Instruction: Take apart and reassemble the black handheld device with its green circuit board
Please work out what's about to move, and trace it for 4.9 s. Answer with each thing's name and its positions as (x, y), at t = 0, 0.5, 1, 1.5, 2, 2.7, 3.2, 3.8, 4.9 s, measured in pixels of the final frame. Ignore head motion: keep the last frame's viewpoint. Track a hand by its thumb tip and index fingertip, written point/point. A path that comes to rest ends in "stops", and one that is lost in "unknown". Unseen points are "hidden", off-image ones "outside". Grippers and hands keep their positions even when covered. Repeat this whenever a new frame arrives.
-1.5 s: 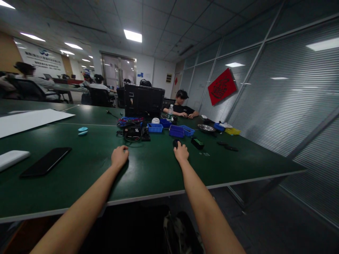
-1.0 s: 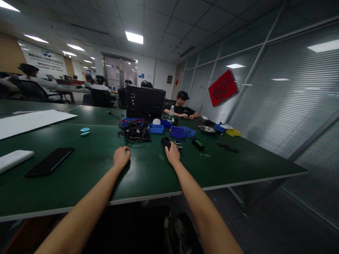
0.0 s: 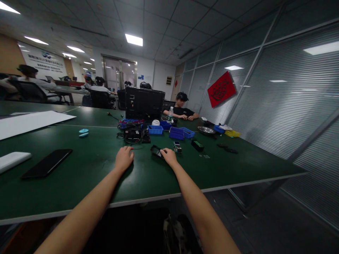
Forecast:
black handheld device casing: (157, 152) (156, 155) (156, 155) (156, 155) (153, 157) (152, 156) (152, 156) (152, 156) (172, 149)
green circuit board: (177, 146) (177, 147) (168, 147) (166, 147) (157, 151) (153, 150) (152, 153) (152, 152) (173, 147)
left hand: (132, 152)/(133, 150) (132, 153)/(133, 150) (132, 153)/(133, 151) (132, 153)/(133, 151) (150, 162)/(146, 147) (149, 161)/(144, 145) (149, 161)/(145, 145) (148, 161)/(145, 145) (145, 157)/(143, 146)
right hand: (161, 150)/(161, 152) (179, 147)/(181, 150) (171, 147)/(176, 148) (167, 151)/(171, 145) (163, 155)/(160, 149) (158, 154)/(157, 147) (155, 156)/(155, 147) (156, 154)/(156, 151) (172, 150)/(176, 147)

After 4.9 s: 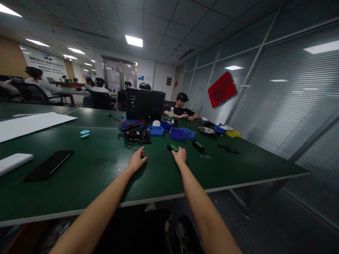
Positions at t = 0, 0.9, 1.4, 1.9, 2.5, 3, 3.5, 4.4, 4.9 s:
black handheld device casing: (173, 150) (168, 148) (160, 151) (154, 151) (146, 151) (133, 149) (97, 147) (105, 147) (137, 148)
left hand: (146, 158)/(144, 147) (146, 157)/(145, 148) (146, 157)/(145, 148) (150, 157)/(148, 152) (147, 157)/(142, 146) (133, 154)/(129, 147) (100, 149)/(90, 145) (108, 151)/(101, 149) (138, 154)/(133, 150)
right hand: (172, 151)/(177, 147) (168, 153)/(169, 146) (165, 149)/(165, 146) (156, 153)/(156, 148) (156, 151)/(154, 152) (161, 151)/(160, 152) stops

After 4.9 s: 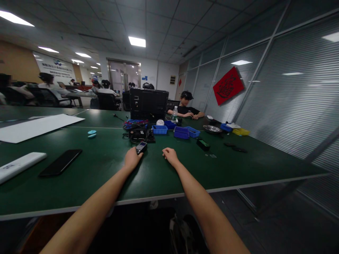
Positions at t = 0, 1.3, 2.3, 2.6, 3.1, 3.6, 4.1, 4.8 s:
black handheld device casing: (141, 147) (178, 146) (180, 140) (175, 141) (166, 146) stops
left hand: (142, 153)/(138, 150) (149, 156)/(148, 147) (150, 156)/(150, 149) stops
right hand: (164, 151)/(162, 152) (177, 150)/(181, 144) (180, 144)/(185, 139) (177, 145)/(181, 138) (164, 152)/(162, 149) (176, 150)/(180, 146) (181, 148)/(186, 146) (181, 145)/(183, 143)

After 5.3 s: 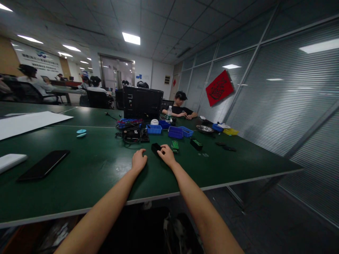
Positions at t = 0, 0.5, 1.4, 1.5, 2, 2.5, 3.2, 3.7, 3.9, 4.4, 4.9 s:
black handheld device casing: (157, 149) (154, 153) (157, 156) (157, 156) (157, 156) (157, 156) (156, 156) (166, 150) (169, 149) (167, 148) (165, 148)
green circuit board: (175, 146) (175, 146) (171, 146) (171, 146) (158, 147) (157, 150) (156, 153) (166, 147) (170, 147) (167, 148) hidden
left hand: (144, 156)/(146, 150) (153, 156)/(147, 146) (153, 159)/(150, 150) (153, 159)/(150, 150) (152, 159)/(151, 150) (152, 159)/(151, 150) stops
right hand: (159, 151)/(159, 152) (160, 151)/(159, 147) (171, 149)/(174, 146) (171, 148)/(174, 145) (163, 150)/(162, 145) (163, 152)/(161, 147) (162, 156)/(161, 148) (167, 151)/(170, 147) (172, 146)/(175, 148) (168, 150)/(171, 147) (166, 153)/(169, 147)

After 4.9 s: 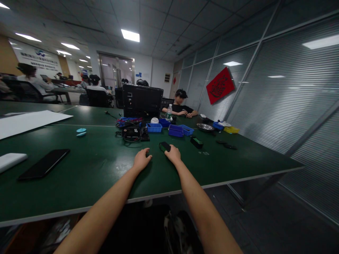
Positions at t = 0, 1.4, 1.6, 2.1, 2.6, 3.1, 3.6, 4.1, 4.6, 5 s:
black handheld device casing: (166, 147) (158, 150) (152, 151) (150, 150) (134, 148) (96, 147) (78, 146) (107, 148) (137, 148) (158, 150)
left hand: (151, 156)/(149, 149) (153, 153)/(148, 147) (155, 156)/(148, 146) (149, 156)/(146, 146) (133, 153)/(129, 145) (99, 150)/(90, 145) (82, 150)/(71, 148) (111, 152)/(103, 148) (140, 154)/(134, 148) (158, 161)/(152, 146)
right hand: (166, 151)/(169, 146) (162, 148)/(163, 141) (159, 150)/(160, 142) (161, 150)/(161, 145) (162, 150)/(161, 147) (162, 151)/(160, 149) (161, 151)/(159, 149) (161, 151)/(159, 150) (161, 151)/(158, 150) (158, 149)/(159, 144)

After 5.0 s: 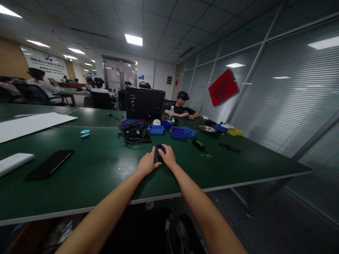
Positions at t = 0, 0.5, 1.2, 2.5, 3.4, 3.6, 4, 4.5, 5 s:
black handheld device casing: (159, 152) (171, 146) (189, 146) (166, 144) (152, 151) stops
left hand: (160, 163)/(154, 147) (151, 157)/(149, 148) (151, 156)/(150, 148) (151, 156)/(151, 148) (147, 155)/(150, 149) (151, 153)/(151, 147) (155, 158)/(156, 153) stops
right hand: (160, 151)/(161, 145) (170, 149)/(174, 144) (189, 148)/(196, 149) (167, 150)/(168, 142) (155, 155)/(150, 150) (173, 145)/(172, 142) (173, 150)/(176, 146) (176, 145)/(178, 146) (174, 147)/(174, 147)

